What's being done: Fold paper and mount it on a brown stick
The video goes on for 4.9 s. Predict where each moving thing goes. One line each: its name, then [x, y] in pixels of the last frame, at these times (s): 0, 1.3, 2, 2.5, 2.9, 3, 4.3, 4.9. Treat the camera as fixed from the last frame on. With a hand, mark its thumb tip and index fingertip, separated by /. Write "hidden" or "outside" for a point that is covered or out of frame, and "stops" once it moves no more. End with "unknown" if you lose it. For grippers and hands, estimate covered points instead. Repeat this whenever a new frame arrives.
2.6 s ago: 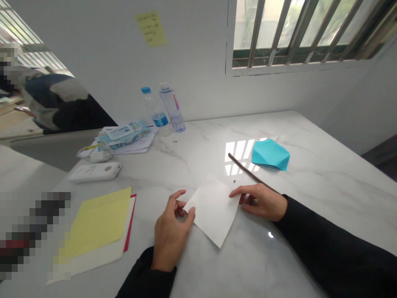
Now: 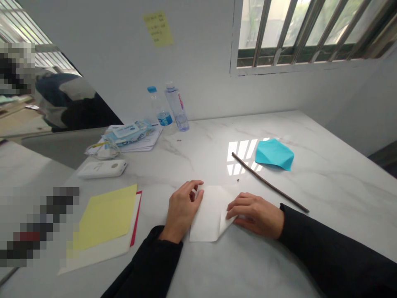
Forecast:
left hand: [202, 192]/[204, 186] [206, 203]/[211, 198] [208, 206]/[214, 201] [210, 206]/[215, 203] [212, 205]/[215, 203] [212, 205]/[215, 203] [210, 204]/[212, 184] [211, 205]/[213, 197]
right hand: [233, 221]/[227, 221] [237, 214]/[227, 222] [233, 214]/[220, 217] [231, 213]/[218, 215] [232, 213]/[219, 209] [234, 205]/[224, 193] [232, 195]/[229, 174] [231, 195]/[226, 180]

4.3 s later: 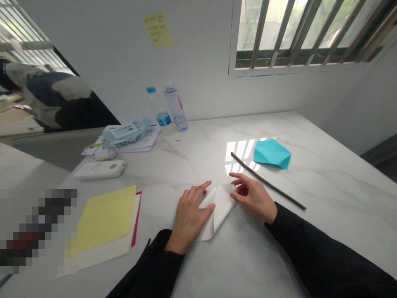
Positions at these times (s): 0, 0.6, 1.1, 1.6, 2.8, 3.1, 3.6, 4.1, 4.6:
left hand: [210, 203]/[212, 183] [212, 204]/[213, 196] [211, 204]/[214, 196] [213, 204]/[215, 198] [213, 205]/[211, 180] [213, 205]/[211, 179] [213, 205]/[213, 187] [213, 206]/[214, 195] [214, 207]/[217, 204]
right hand: [232, 193]/[229, 173] [231, 194]/[226, 179] [226, 195]/[224, 178] [229, 194]/[222, 184] [223, 193]/[219, 171] [226, 194]/[219, 173] [228, 191]/[220, 173] [225, 195]/[225, 179] [232, 199]/[226, 176]

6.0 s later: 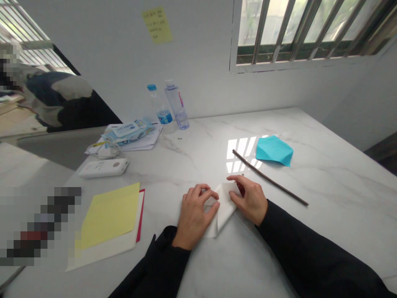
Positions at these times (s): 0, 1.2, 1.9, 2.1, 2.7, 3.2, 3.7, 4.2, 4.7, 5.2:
white square paper: [221, 209] [221, 210] [225, 211] [223, 210] [217, 213] [217, 212] [221, 210] [219, 210] [217, 211] [221, 221]
left hand: [216, 203]/[219, 200] [217, 203]/[219, 200] [217, 203]/[218, 198] [217, 202]/[218, 196] [203, 193]/[205, 188] [205, 194]/[207, 195] [218, 202]/[220, 194] [214, 199]/[217, 194] [210, 201]/[219, 195] [200, 239]/[222, 219]
right hand: [233, 193]/[226, 182] [232, 195]/[224, 190] [236, 189]/[232, 172] [232, 203]/[227, 193] [239, 220]/[237, 222] [237, 217]/[232, 211] [235, 222]/[228, 215] [232, 212]/[223, 208] [231, 211]/[217, 207] [241, 223]/[223, 218]

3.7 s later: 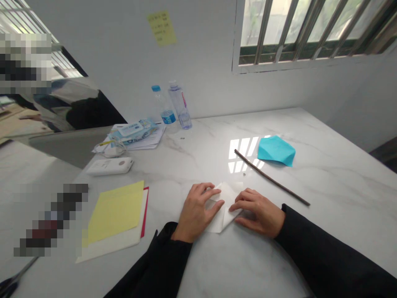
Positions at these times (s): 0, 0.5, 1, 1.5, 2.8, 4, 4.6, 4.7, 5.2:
white square paper: [223, 208] [220, 208] [219, 209] [222, 219] [228, 213] [227, 204] stops
left hand: [220, 200]/[222, 192] [216, 197]/[219, 192] [212, 199]/[221, 194] [202, 235]/[223, 217] [219, 234]/[223, 231] [225, 218]/[228, 214] [219, 228]/[219, 217] [216, 228]/[217, 216] [222, 222]/[224, 212]
right hand: [237, 220]/[229, 213] [234, 210]/[224, 206] [233, 209]/[218, 205] [242, 222]/[224, 216] [238, 245]/[230, 224] [237, 223]/[229, 213] [236, 221]/[230, 215] [236, 221]/[230, 213] [233, 220]/[231, 218]

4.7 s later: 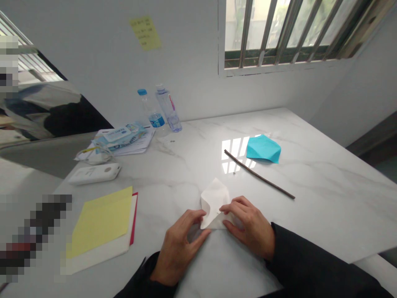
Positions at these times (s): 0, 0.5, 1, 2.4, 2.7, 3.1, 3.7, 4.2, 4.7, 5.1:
left hand: [207, 229]/[207, 217] [212, 223]/[214, 213] [214, 216]/[213, 221] [214, 222]/[215, 230] [212, 221]/[215, 219] [210, 223]/[220, 219] [215, 228]/[220, 218] [212, 226]/[217, 215] stops

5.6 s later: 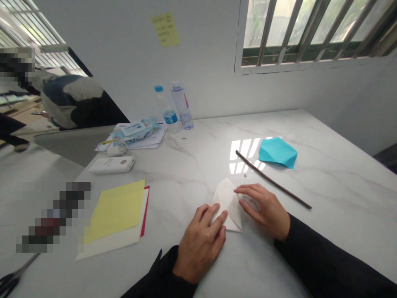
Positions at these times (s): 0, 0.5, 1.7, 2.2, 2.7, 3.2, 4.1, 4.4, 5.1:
white square paper: [228, 204] [227, 205] [228, 208] [230, 209] stops
right hand: [241, 203]/[233, 194] [234, 190]/[236, 169] [238, 197]/[233, 192] [234, 194]/[232, 193] [239, 199]/[235, 196] [240, 201]/[244, 201] [239, 200]/[232, 198] [241, 199]/[229, 192] [238, 198]/[225, 189]

